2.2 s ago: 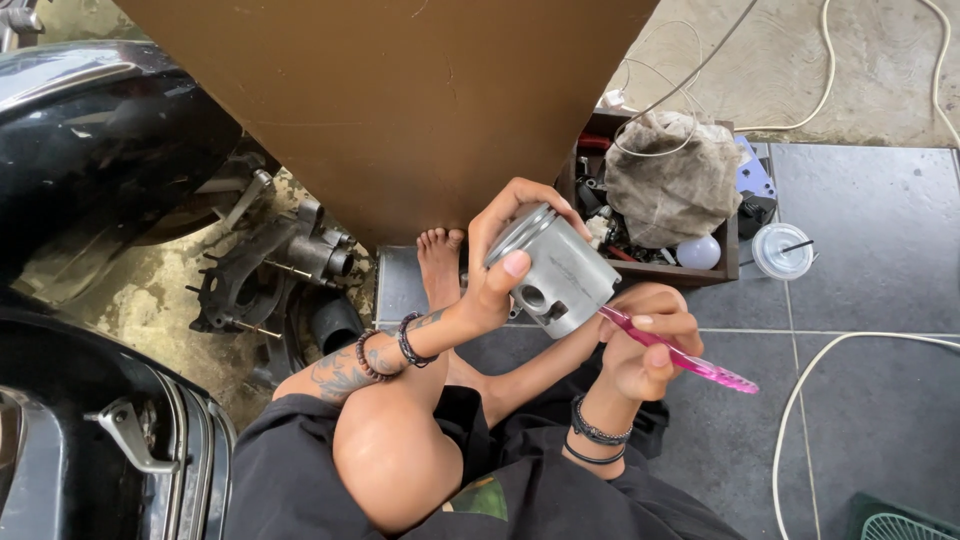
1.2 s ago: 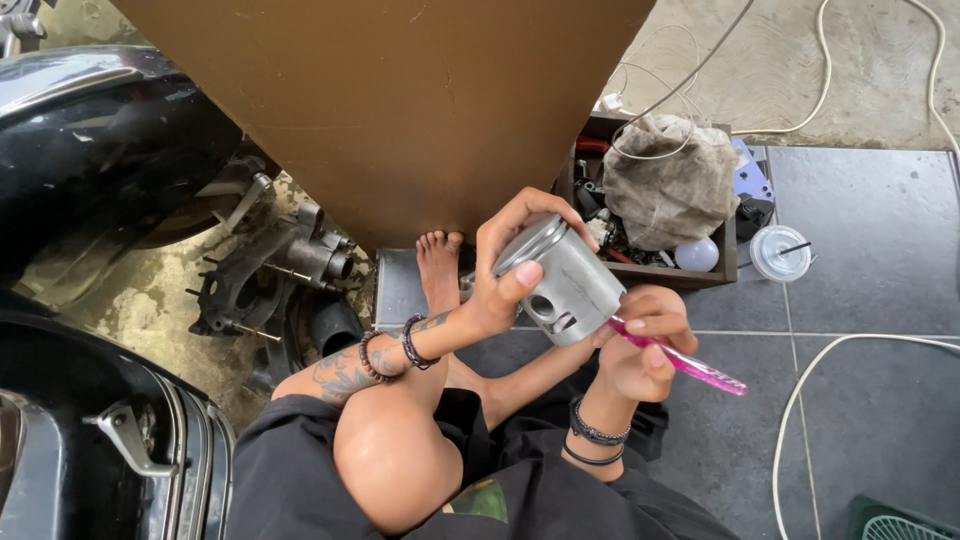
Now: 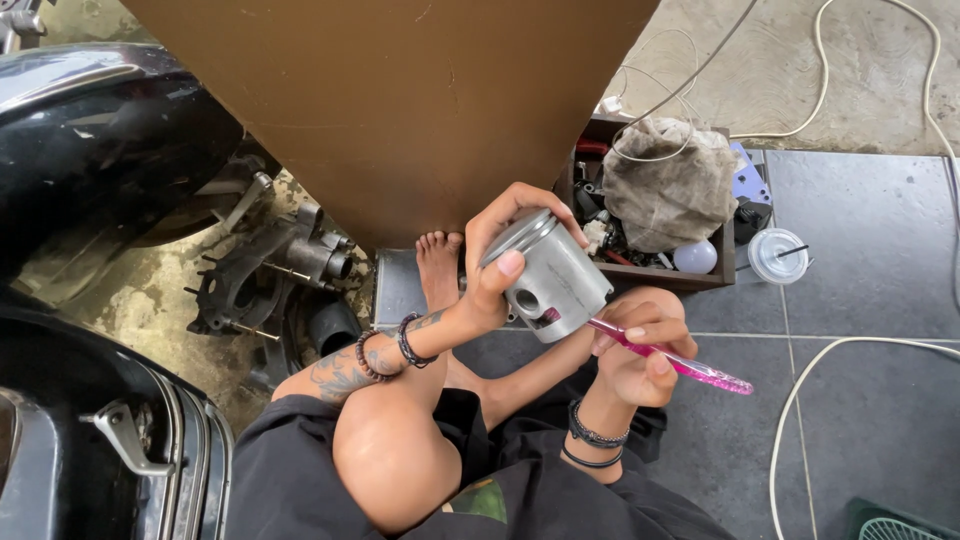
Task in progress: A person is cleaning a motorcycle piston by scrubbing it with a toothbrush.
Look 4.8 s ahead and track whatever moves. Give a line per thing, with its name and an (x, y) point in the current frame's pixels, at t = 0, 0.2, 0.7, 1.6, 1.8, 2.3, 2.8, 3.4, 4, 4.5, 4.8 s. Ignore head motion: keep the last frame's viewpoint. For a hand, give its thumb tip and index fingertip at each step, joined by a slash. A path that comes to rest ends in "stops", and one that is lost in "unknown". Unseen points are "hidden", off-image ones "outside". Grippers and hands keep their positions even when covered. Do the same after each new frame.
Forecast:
pink toothbrush: (654, 354) (651, 351) (654, 352) (664, 356) (662, 354) (665, 353) (642, 346) (631, 355) (634, 356) (633, 353) (627, 353)
right hand: (655, 358)/(631, 339) (653, 355)/(627, 336) (662, 357)/(632, 336) (675, 356)/(641, 335) (677, 359)/(645, 335) (681, 351)/(643, 331) (641, 346)/(612, 308) (632, 360)/(612, 331) (639, 358)/(624, 333) (639, 358)/(625, 330) (631, 357)/(618, 330)

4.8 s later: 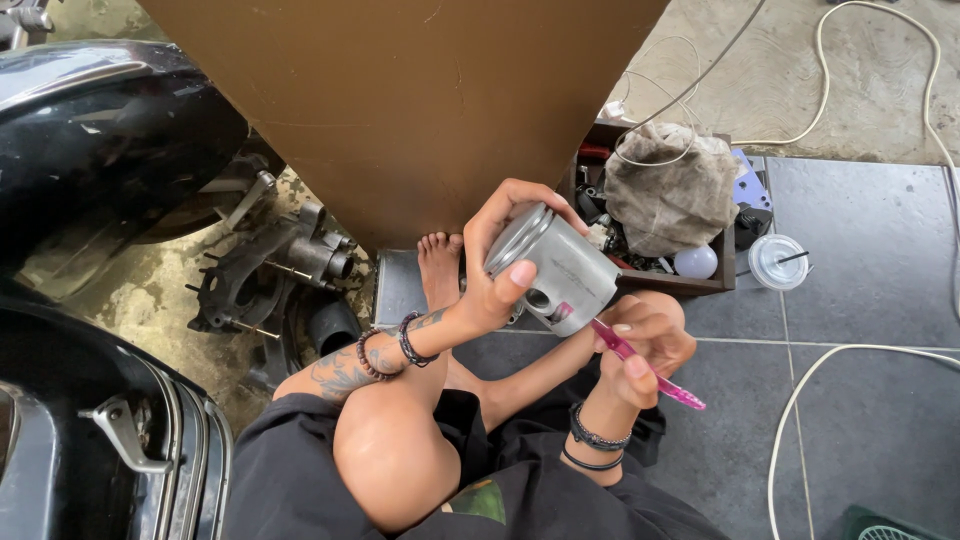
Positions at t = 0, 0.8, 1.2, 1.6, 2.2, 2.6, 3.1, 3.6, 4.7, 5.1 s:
silver metal piston: (554, 270) (559, 274) (557, 274) (547, 269) (540, 266) (538, 262) (536, 260) (557, 279) (556, 273) (529, 246)
left hand: (528, 268)/(564, 202) (533, 272)/(567, 207) (529, 269)/(567, 209) (512, 256)/(559, 207) (498, 252)/(549, 199) (492, 246)/(539, 193) (487, 246)/(544, 196) (525, 267)/(571, 214) (529, 266)/(564, 211) (475, 220)/(537, 183)
right hand: (633, 360)/(620, 333) (621, 356)/(611, 330) (642, 358)/(627, 336) (635, 365)/(625, 341) (642, 363)/(630, 340) (626, 369)/(628, 341) (676, 357)/(636, 339) (680, 363)/(633, 343) (641, 355)/(600, 334) (684, 362)/(636, 342)

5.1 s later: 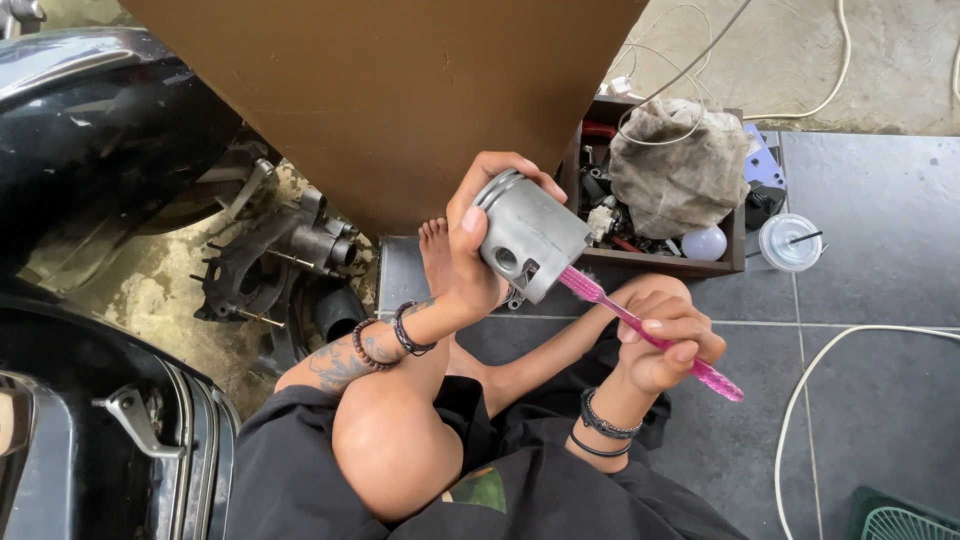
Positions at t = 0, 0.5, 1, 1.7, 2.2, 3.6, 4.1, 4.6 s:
silver metal piston: (528, 235) (533, 243) (547, 265) (636, 316) (688, 363) (612, 295) (577, 293) (562, 287)
pink toothbrush: (646, 330) (648, 334) (653, 335) (702, 385) (764, 435) (670, 386) (699, 405) (706, 385)
left hand: (470, 211)/(536, 169) (488, 226)/(542, 178) (518, 259)/(559, 201) (643, 376)/(640, 263) (692, 423)/(710, 326) (599, 286)/(639, 251) (548, 273)/(601, 246) (530, 273)/(580, 238)
right hand: (694, 351)/(644, 330) (699, 355)/(647, 332) (694, 348)/(648, 332) (703, 401)/(662, 362) (788, 449)/(710, 408) (674, 396)/(623, 353) (734, 431)/(691, 395) (785, 410)/(717, 381)

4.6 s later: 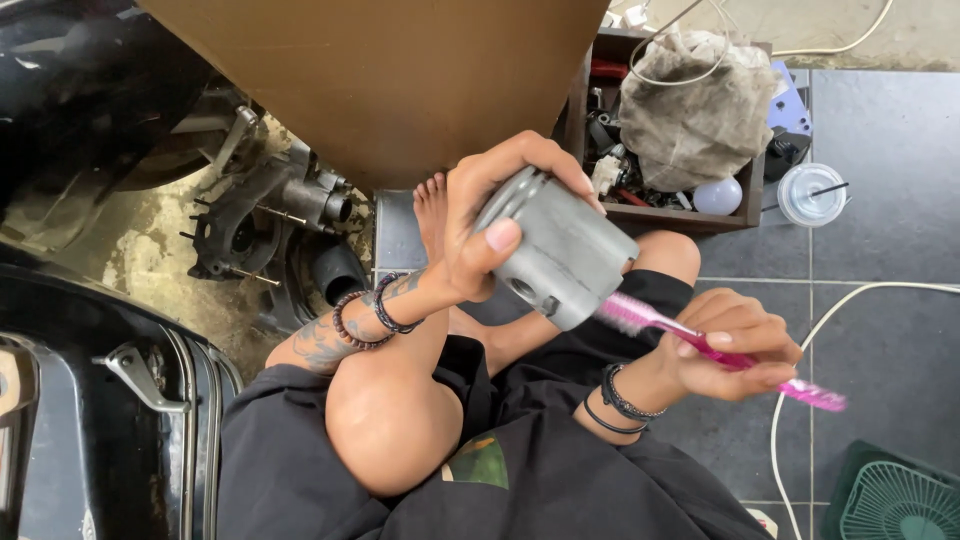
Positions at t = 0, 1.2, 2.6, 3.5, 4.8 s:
silver metal piston: (557, 249) (529, 215) (515, 212) (539, 222) (560, 227)
pink toothbrush: (714, 351) (687, 318) (568, 283) (571, 303) (557, 309)
left hand: (517, 234)/(581, 191) (462, 190)/(565, 127) (468, 209)/(540, 119) (510, 214)/(578, 130) (539, 221)/(600, 140)
right hand: (797, 381)/(726, 347) (733, 339)/(710, 349) (562, 278)/(565, 302) (578, 292)/(564, 261) (568, 298)/(560, 257)

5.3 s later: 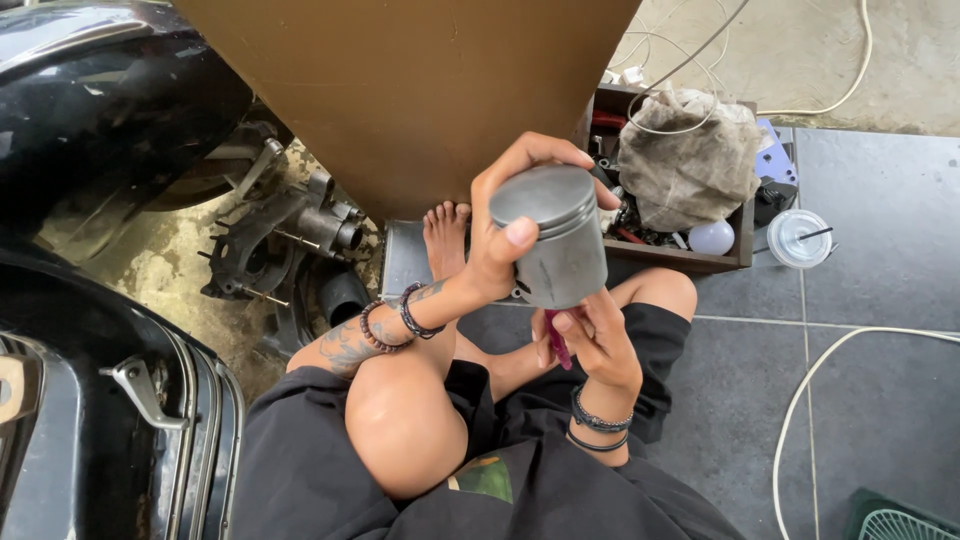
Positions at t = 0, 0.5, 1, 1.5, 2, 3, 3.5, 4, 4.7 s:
silver metal piston: (550, 237) (537, 235) (538, 232) (508, 181) (541, 205) (535, 245) (498, 328) (493, 270) (468, 229)
pink toothbrush: (554, 326) (557, 318) (567, 307) (580, 282) (575, 281) (641, 326) (689, 296) (669, 244) (634, 136)
left hand: (532, 228)/(583, 165) (509, 230)/(562, 160) (511, 227)/(562, 160) (435, 146)/(521, 111) (533, 184)/(549, 130) (563, 242)/(551, 147) (515, 357)/(498, 243) (444, 276)/(517, 267) (468, 288)/(455, 187)
right hand: (561, 317)/(551, 275) (555, 322)/(547, 312) (561, 315)/(567, 322) (587, 304)/(576, 291) (563, 281)/(572, 264) (645, 329)/(631, 309) (709, 304)/(653, 282) (618, 259)/(653, 242) (567, 147)/(602, 108)

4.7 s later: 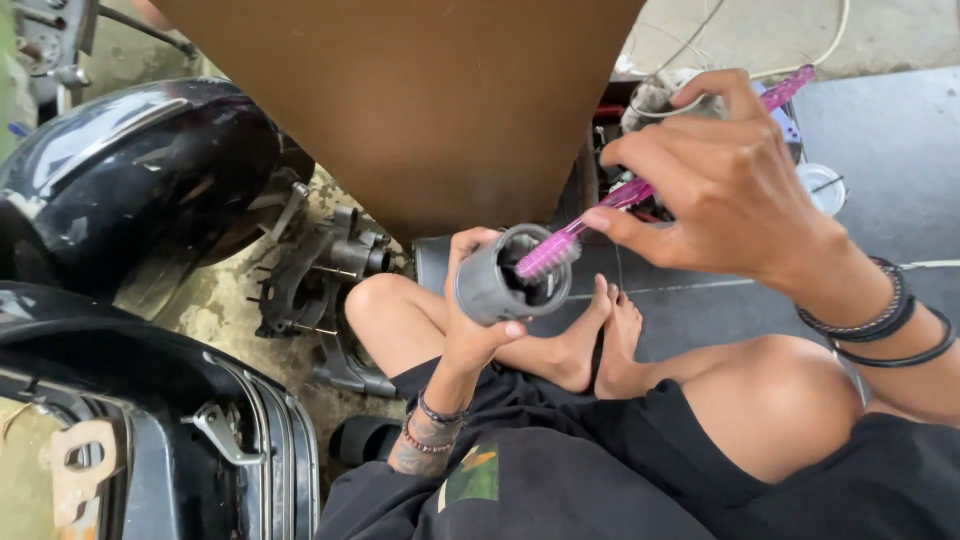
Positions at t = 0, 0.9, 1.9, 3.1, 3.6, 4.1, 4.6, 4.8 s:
silver metal piston: (513, 276) (536, 207) (496, 207) (497, 232) (488, 234) (473, 240) (487, 254) (469, 256)
pink toothbrush: (650, 183) (643, 104) (629, 93) (629, 124) (564, 129) (570, 113) (589, 136) (615, 116)
left hand: (524, 330)/(493, 238) (572, 247)/(515, 182) (526, 234)/(475, 180) (533, 248)/(469, 214) (437, 234)/(499, 197) (484, 288)/(446, 184) (471, 288)/(488, 217) (440, 285)/(475, 225)
right hand: (591, 198)/(618, 163) (591, 127)/(628, 119) (535, 146)/(584, 121) (544, 173)/(594, 149) (535, 139)/(555, 142) (493, 169)/(515, 147) (501, 198)/(520, 172) (522, 174)/(555, 144)

